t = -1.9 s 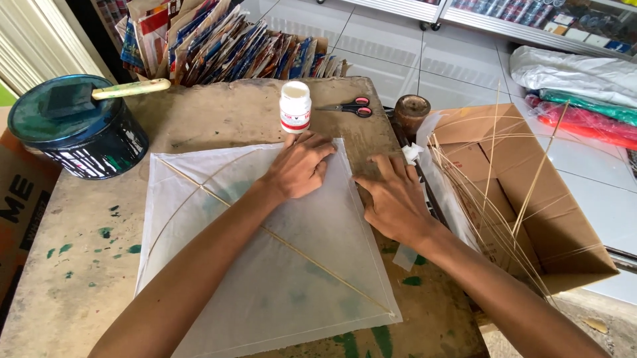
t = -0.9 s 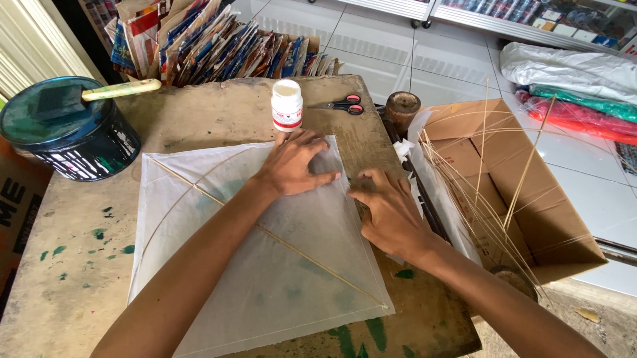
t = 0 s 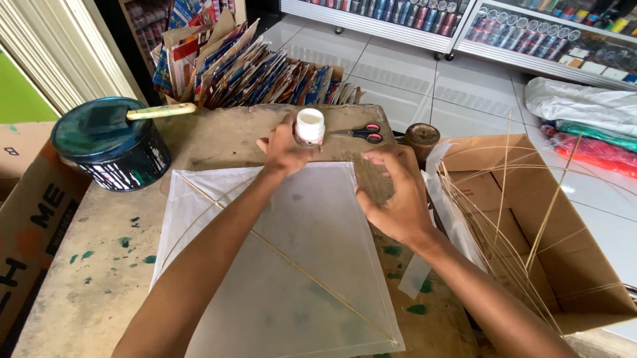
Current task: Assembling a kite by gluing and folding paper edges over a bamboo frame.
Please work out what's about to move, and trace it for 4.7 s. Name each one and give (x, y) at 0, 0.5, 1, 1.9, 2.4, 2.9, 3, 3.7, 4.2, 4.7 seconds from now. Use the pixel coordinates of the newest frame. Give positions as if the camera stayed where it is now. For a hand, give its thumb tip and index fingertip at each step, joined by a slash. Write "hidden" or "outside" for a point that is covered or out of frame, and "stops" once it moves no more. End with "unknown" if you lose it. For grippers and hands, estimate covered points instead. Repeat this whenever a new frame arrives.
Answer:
white glue bottle with red label: (310, 129) (349, 165) (358, 177) (314, 127) (310, 136) stops
left hand: (325, 150)/(301, 120) (344, 180)/(355, 144) (346, 187)/(366, 155) (324, 147)/(308, 120) (324, 169)/(326, 153) (340, 219)/(351, 212) (340, 218)/(351, 212) (345, 225)/(352, 210) (349, 226)/(349, 212) (348, 232)/(353, 202)
right hand: (362, 188)/(365, 153) (349, 189)/(360, 170) (350, 193)/(371, 193) (389, 201)/(378, 166) (387, 205)/(372, 184) (385, 222)/(364, 206) (386, 223)/(365, 209) (379, 226)/(362, 213) (381, 229)/(363, 218) (390, 239)/(365, 220)

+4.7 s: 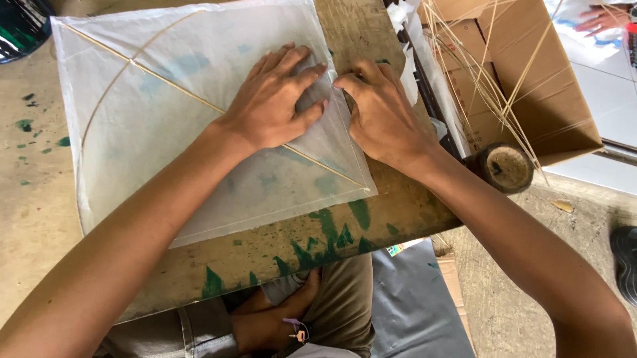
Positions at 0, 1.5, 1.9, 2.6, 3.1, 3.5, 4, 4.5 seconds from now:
right hand: (365, 106)/(336, 86) (376, 145)/(347, 125) (388, 173)/(357, 153) (389, 211)/(365, 190) (400, 212)/(370, 191) (418, 195)/(392, 200) (381, 189)/(371, 183) (408, 208)/(367, 179)

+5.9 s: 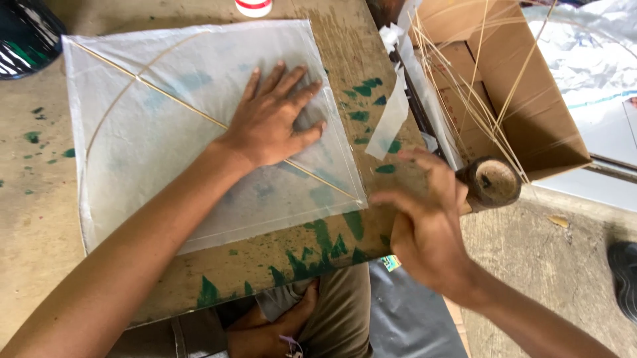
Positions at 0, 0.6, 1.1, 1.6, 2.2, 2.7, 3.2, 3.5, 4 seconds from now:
left hand: (321, 125)/(316, 81) (323, 132)/(314, 87) (323, 131)/(314, 89) (321, 134)/(311, 91) (350, 182)/(345, 153) (350, 187)/(345, 162) (353, 187)/(344, 161) (355, 189)/(344, 162) (359, 190)/(341, 162)
right hand: (406, 210)/(370, 195) (354, 116)/(322, 93) (352, 119)/(325, 100) (373, 135)/(339, 128) (400, 219)/(366, 197) (387, 218)/(366, 203) (388, 214)/(375, 209) (396, 218)/(372, 204) (406, 207)/(378, 201)

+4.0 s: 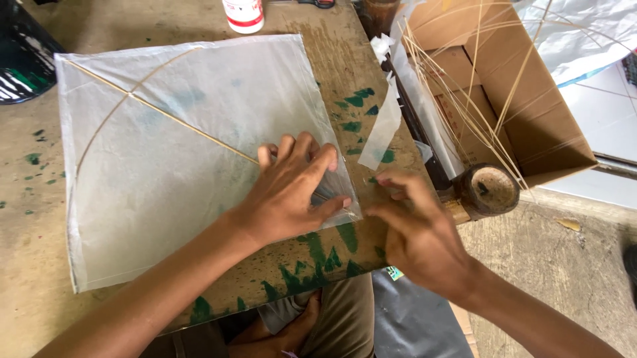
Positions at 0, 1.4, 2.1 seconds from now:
white paper kite with bamboo frame: (202, 154) (231, 155) (181, 197)
left hand: (348, 198)/(330, 171) (213, 46)/(208, 44) (100, 101)/(101, 91)
right hand: (395, 213)/(367, 208) (234, 38)/(222, 19) (206, 44)/outside

